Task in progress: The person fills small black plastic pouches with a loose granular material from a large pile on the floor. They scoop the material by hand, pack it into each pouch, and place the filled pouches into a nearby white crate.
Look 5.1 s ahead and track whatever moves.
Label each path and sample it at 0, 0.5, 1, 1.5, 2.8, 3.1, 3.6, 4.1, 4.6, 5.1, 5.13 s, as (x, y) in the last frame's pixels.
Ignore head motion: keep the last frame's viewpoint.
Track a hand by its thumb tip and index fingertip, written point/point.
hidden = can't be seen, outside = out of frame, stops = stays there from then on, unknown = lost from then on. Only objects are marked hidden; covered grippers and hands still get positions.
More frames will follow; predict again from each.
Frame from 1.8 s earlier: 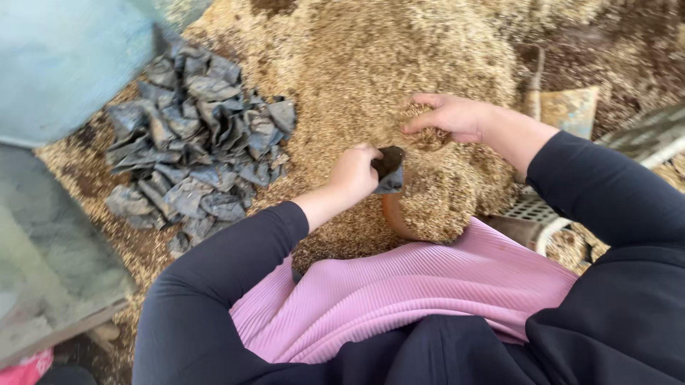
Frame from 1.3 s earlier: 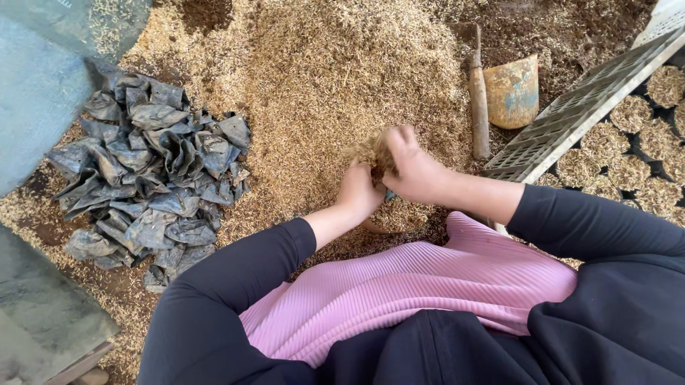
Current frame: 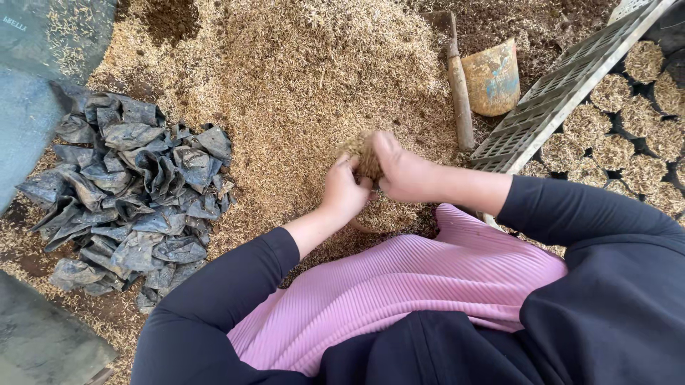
left hand: (364, 181)/(366, 161) (361, 181)/(363, 162) (359, 182)/(374, 163) (366, 180)/(373, 161) (356, 175)/(363, 164) (351, 178)/(358, 158) (351, 183)/(361, 162) (373, 199)/(372, 179) (362, 204)/(371, 190) (363, 202)/(364, 199) (363, 202)/(364, 198)
right hand: (388, 176)/(374, 150) (396, 106)/(388, 101) (364, 146)/(359, 119) (378, 163)/(372, 140) (366, 163)/(360, 135) (379, 181)/(355, 169) (374, 190)/(370, 184) (362, 142)/(375, 136) (371, 149)/(364, 134) (384, 187)/(369, 182) (386, 186)/(370, 182)

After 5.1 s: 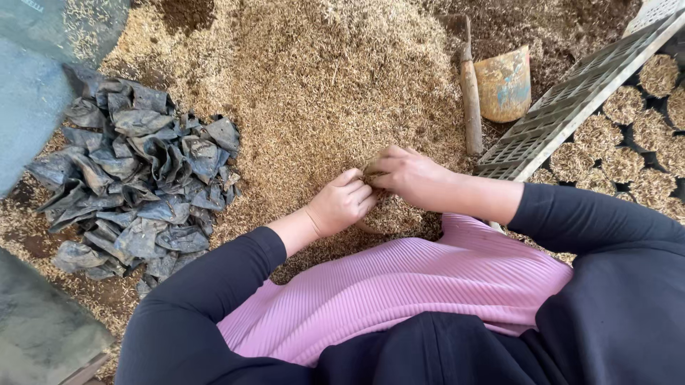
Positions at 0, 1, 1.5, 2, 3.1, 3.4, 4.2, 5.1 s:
left hand: (367, 200)/(369, 197) (368, 170)/(365, 171) (363, 174)/(360, 174) (362, 176)/(358, 177) (367, 186)/(368, 199) (366, 179)/(369, 194) (363, 177)/(359, 184) (371, 210)/(373, 202)
right hand: (392, 187)/(375, 181) (366, 148)/(359, 140) (394, 193)/(375, 184) (398, 197)/(379, 186) (398, 202)/(379, 192) (392, 213)/(375, 202) (396, 186)/(375, 175) (389, 222)/(370, 184)

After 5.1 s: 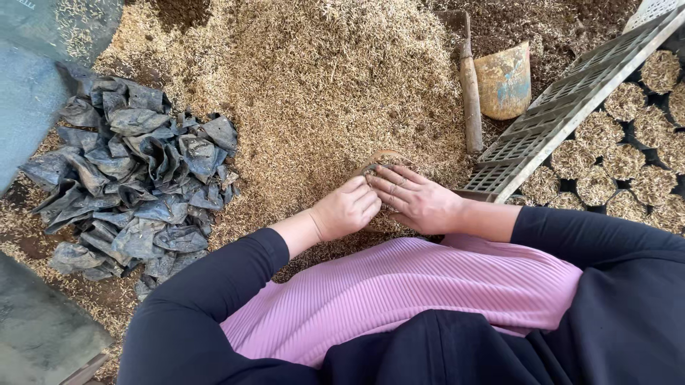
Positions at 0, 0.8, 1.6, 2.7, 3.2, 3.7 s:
left hand: (371, 209)/(373, 201) (370, 175)/(363, 177) (371, 171)/(370, 172) (366, 187)/(364, 178) (366, 207)/(366, 203) (371, 204)/(371, 201)
right hand: (389, 220)/(370, 183) (410, 194)/(395, 164) (392, 223)/(375, 187) (415, 194)/(388, 158) (410, 199)/(376, 179) (415, 207)/(377, 183)

